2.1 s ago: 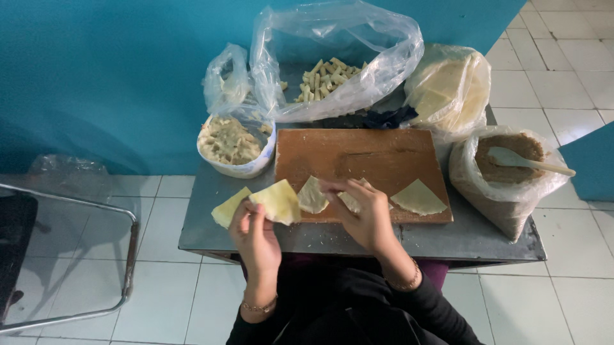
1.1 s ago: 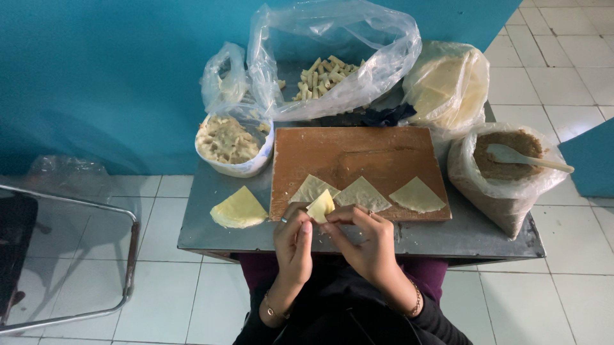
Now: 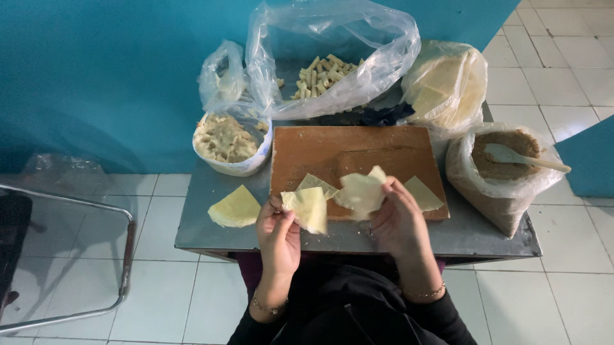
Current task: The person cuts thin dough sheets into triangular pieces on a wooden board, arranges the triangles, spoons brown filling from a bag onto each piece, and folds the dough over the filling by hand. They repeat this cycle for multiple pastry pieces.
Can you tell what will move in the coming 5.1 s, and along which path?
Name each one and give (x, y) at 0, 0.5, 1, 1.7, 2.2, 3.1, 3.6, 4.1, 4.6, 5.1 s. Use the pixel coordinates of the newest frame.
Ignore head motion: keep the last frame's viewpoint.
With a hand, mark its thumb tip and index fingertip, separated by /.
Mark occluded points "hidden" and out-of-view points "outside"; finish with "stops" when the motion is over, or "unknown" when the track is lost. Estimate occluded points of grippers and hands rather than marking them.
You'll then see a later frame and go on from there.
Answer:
small bunch of yellow dough sheets: (307, 208) (301, 203) (303, 204) (327, 203) (328, 205) (322, 217) (253, 197) (239, 189) stops
thin triangular dough sheet: (363, 192) (372, 172) (380, 153) stops
thin triangular dough sheet: hidden hidden hidden hidden hidden (351, 210) (381, 128) (329, 154) (323, 158) (317, 162)
left hand: (290, 212)/(284, 208) (288, 208)/(282, 208) (291, 210)/(286, 210) (326, 223)/(320, 219) (328, 223)/(326, 220) (299, 214)/(308, 206) (250, 197)/(232, 188) (244, 189)/(233, 174) (247, 191)/(243, 174) (267, 203)/(250, 172)
right hand: (391, 186)/(384, 187) (410, 143)/(409, 136) (384, 163)/(385, 155) (333, 227)/(337, 212) (338, 224)/(339, 217) (374, 196)/(367, 195) (391, 129)/(400, 121) (338, 161)/(339, 153) (322, 155)/(318, 149) (313, 161)/(311, 158)

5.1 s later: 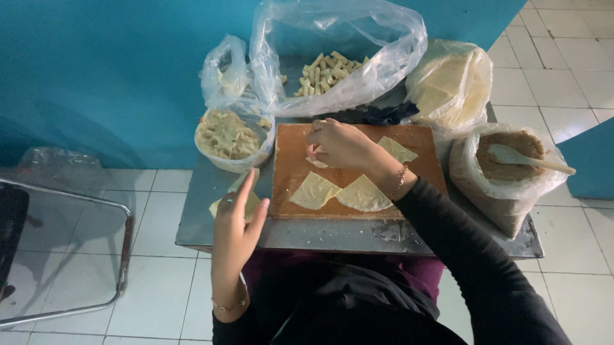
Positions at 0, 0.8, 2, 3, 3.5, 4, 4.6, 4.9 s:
small bunch of yellow dough sheets: (242, 184) (211, 198) (245, 199) (239, 195) stops
left hand: (267, 200)/(251, 168) (256, 227)/(246, 199) (264, 202)/(250, 187) (311, 218)/(314, 202) (308, 224)/(315, 204) (309, 225)/(316, 205) (328, 220)/(333, 201) (352, 231)/(355, 208)
right hand: (315, 158)/(313, 154) (267, 143)/(262, 132) (219, 144)/(221, 124) (337, 204)/(313, 168) (332, 197)/(306, 171) (317, 218)/(313, 189) (381, 188)/(373, 165) (380, 205)/(369, 178)

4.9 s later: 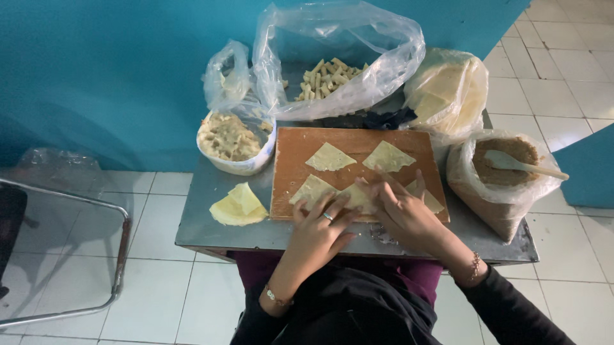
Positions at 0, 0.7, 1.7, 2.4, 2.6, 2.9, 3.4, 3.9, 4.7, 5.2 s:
left hand: (353, 236)/(356, 214) (353, 232)/(359, 212) (351, 230)/(360, 213) (352, 235)/(361, 213) (351, 235)/(360, 214) (388, 235)/(395, 215) (393, 231)/(399, 205) (392, 230)/(397, 205) (403, 260)/(397, 207) (400, 262)/(399, 219)
right hand: (381, 212)/(371, 184) (381, 210)/(369, 184) (378, 209)/(368, 185) (439, 208)/(437, 165) (433, 206)/(433, 188) (415, 225)/(410, 205) (427, 215)/(434, 195) (411, 222)/(410, 191) (402, 231)/(409, 208) (255, 157)/(252, 140)

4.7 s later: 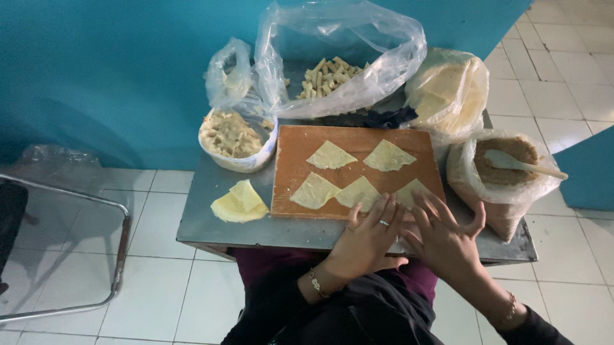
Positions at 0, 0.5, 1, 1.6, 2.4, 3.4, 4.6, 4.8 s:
left hand: (404, 261)/(400, 207) (402, 263)/(401, 220) (403, 252)/(400, 204) (396, 259)/(399, 226) (395, 262)/(398, 230) (389, 187)/(377, 170) stops
right hand: (404, 232)/(412, 209) (259, 156)/(256, 139) (220, 155)/(226, 142) (244, 122)/(244, 121) (228, 144)/(231, 140) (415, 127)/(388, 136) (396, 163)/(384, 135) (389, 171)/(382, 142)

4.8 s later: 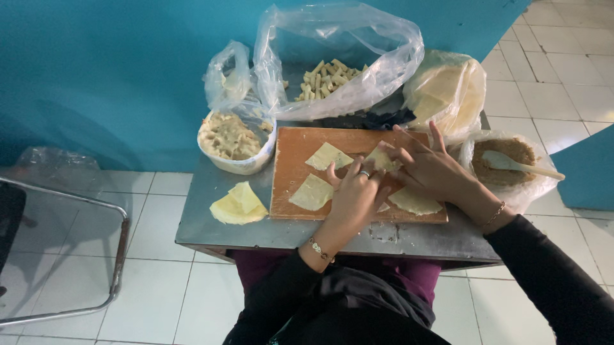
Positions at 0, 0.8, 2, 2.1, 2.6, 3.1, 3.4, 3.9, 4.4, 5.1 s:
left hand: (388, 190)/(382, 175) (387, 191)/(383, 173) (329, 180)/(326, 172) (328, 180)/(325, 172) (328, 179)/(324, 173) (326, 178)/(325, 170) (323, 180)/(324, 170) (350, 196)/(345, 180) (401, 229)/(398, 206) (398, 231)/(396, 209)
right hand: (392, 175)/(384, 145) (384, 188)/(384, 170) (342, 177)/(330, 146) (346, 172)/(334, 147) (340, 171)/(329, 143) (338, 176)/(334, 147) (331, 184)/(325, 159) (411, 179)/(413, 150) (429, 217)/(435, 186) (427, 230)/(426, 193)

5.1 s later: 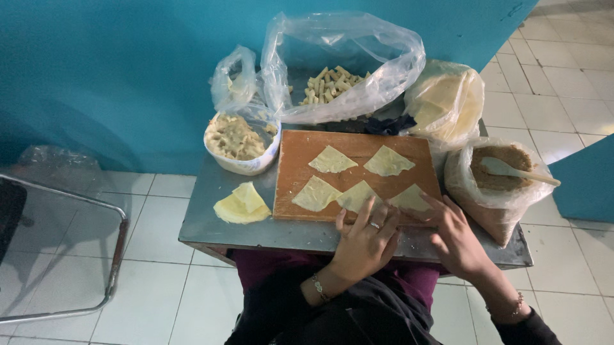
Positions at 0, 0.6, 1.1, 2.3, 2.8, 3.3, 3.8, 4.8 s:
left hand: (398, 235)/(396, 213) (394, 237)/(396, 213) (393, 237)/(395, 216) (379, 236)/(385, 223) (379, 235)/(383, 222) (379, 236)/(382, 224) (373, 240)/(377, 230) (371, 240)/(377, 230)
right hand: (426, 234)/(426, 198) (428, 242)/(429, 210) (415, 251)/(421, 216) (469, 216)/(471, 207) (441, 232)/(456, 223) (501, 214)/(512, 211) (527, 183)/(540, 186) (537, 167)/(537, 171)

